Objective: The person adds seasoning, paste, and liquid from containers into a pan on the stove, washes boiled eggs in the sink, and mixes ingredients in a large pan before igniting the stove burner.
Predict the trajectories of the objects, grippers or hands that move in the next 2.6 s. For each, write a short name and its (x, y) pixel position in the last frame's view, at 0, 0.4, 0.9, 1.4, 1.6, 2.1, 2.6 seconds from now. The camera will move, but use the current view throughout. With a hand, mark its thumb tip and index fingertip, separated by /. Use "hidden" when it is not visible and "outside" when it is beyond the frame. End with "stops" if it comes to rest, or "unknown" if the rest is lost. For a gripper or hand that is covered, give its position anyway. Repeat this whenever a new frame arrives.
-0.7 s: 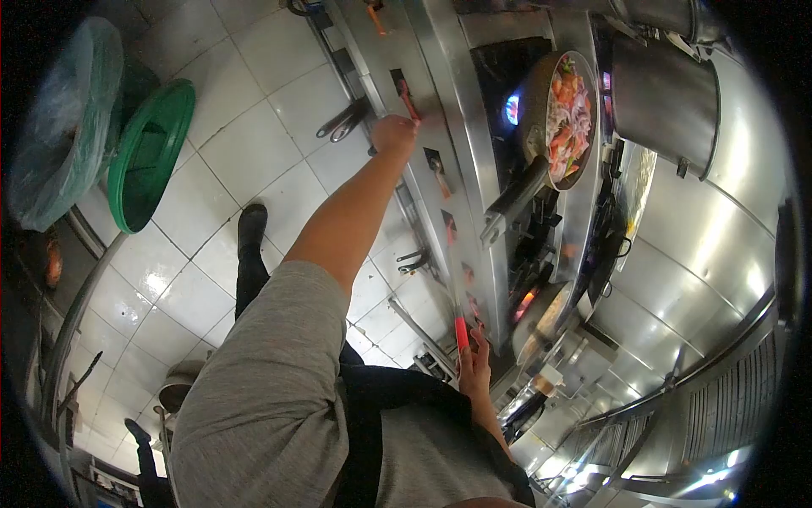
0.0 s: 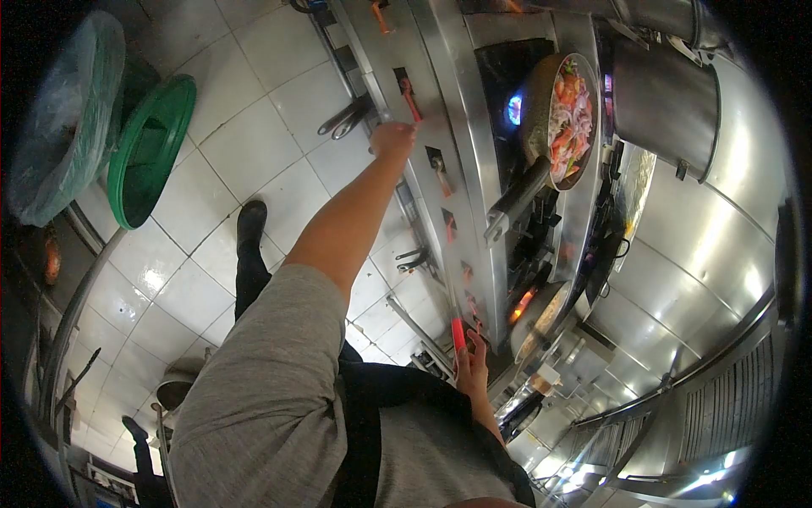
left hand: (412, 130)/(408, 132) (411, 127)/(411, 127) (408, 126)/(407, 130) (387, 179)/(382, 187) (407, 150)/(402, 153) (410, 120)/(409, 122) (415, 124)/(412, 122)
right hand: (462, 350)/(469, 334) (462, 349)/(470, 334) (462, 348)/(471, 332) (451, 352)/(459, 337) (450, 354)/(460, 339) (451, 359)/(461, 344) (450, 363)/(461, 348)

